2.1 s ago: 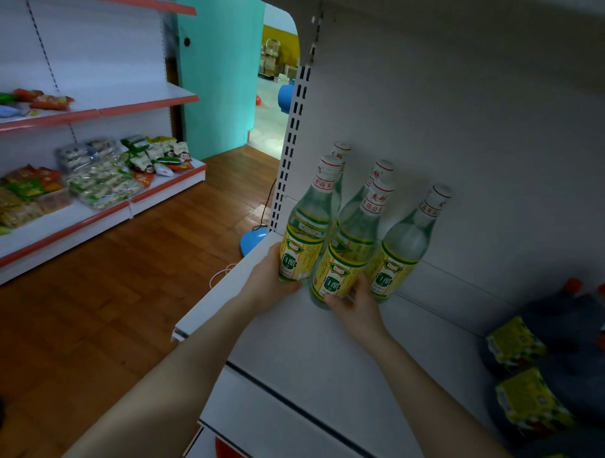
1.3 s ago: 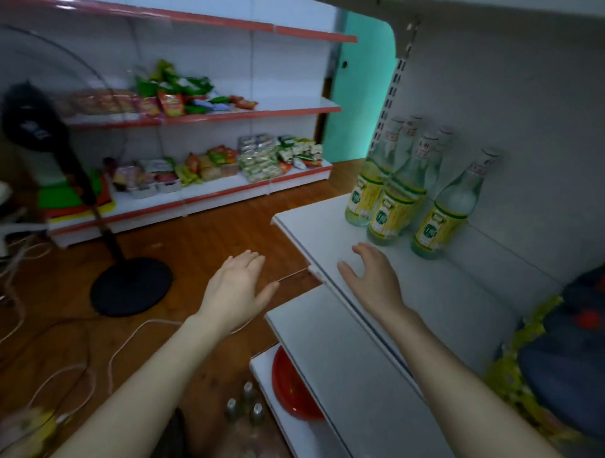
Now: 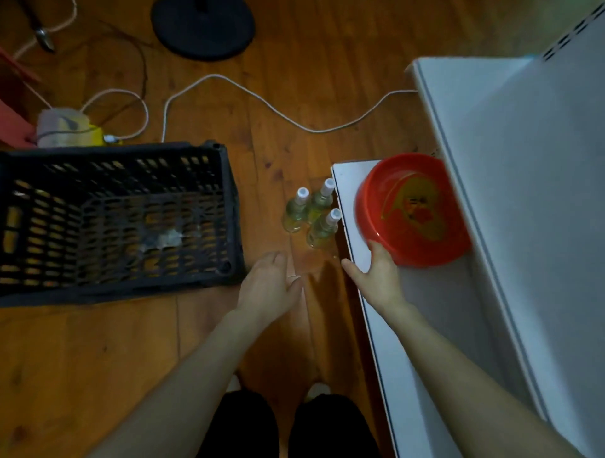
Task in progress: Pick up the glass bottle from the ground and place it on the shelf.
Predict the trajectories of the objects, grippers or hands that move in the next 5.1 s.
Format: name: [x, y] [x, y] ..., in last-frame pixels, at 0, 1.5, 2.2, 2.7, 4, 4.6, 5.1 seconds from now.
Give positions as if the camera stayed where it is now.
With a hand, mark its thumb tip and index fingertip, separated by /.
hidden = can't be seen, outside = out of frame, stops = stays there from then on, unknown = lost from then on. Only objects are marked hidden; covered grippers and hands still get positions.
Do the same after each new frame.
clear glass bottle with yellow label: [296, 211] [295, 238] hidden hidden hidden hidden hidden
clear glass bottle with yellow label: [323, 229] [341, 252] hidden hidden hidden hidden hidden
left hand: [301, 275]/[284, 255] [306, 264]/[284, 235] unknown
right hand: [343, 259]/[366, 238] [322, 267]/[349, 243] unknown

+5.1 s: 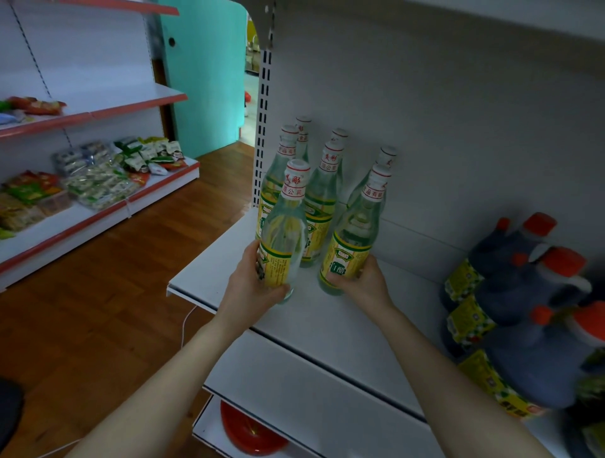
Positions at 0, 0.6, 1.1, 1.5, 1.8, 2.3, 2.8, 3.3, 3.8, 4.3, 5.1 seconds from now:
clear glass bottle with yellow label: [283, 234] [283, 233] [269, 228] [254, 211] [256, 207] [255, 206] [255, 207] [256, 207] [257, 206] [257, 210] [263, 211]
clear glass bottle with yellow label: [354, 234] [352, 223] stops
left hand: [293, 285]/[270, 237] [292, 284]/[269, 236] [279, 276]/[257, 230] [264, 259]/[238, 213] [263, 252]/[239, 205] [262, 251]/[240, 207] [262, 252]/[240, 205] [262, 251]/[239, 207] [261, 254]/[241, 212] [257, 257]/[241, 221] [258, 267]/[243, 235]
right hand: [326, 276]/[342, 256] [328, 264]/[347, 243] [327, 264]/[345, 246] [324, 266]/[345, 252] [326, 266]/[344, 252] [325, 266]/[342, 253] [326, 266]/[341, 253] [329, 270]/[346, 256] [296, 264]/[310, 265] [302, 257]/[308, 255] [271, 255]/[267, 244]

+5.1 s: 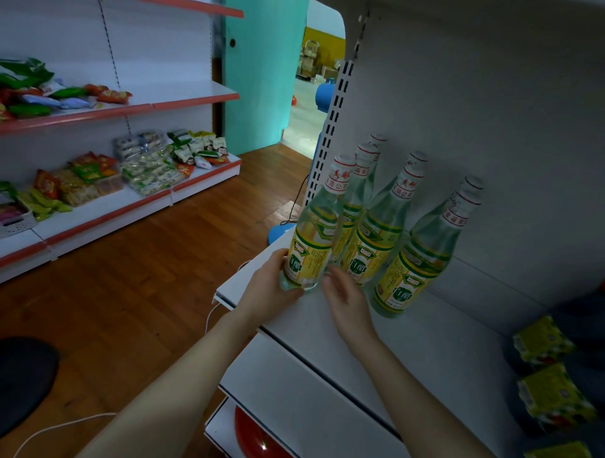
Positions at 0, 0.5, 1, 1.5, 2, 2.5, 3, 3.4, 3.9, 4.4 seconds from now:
left hand: [308, 288]/[296, 250] [310, 285]/[299, 252] [299, 288]/[279, 252] [296, 350]/[267, 314] outside outside outside outside outside outside
right hand: [325, 278]/[322, 265] [321, 273]/[322, 256] [326, 296]/[333, 275] [360, 339]/[364, 311] outside/[331, 414] outside outside outside outside outside

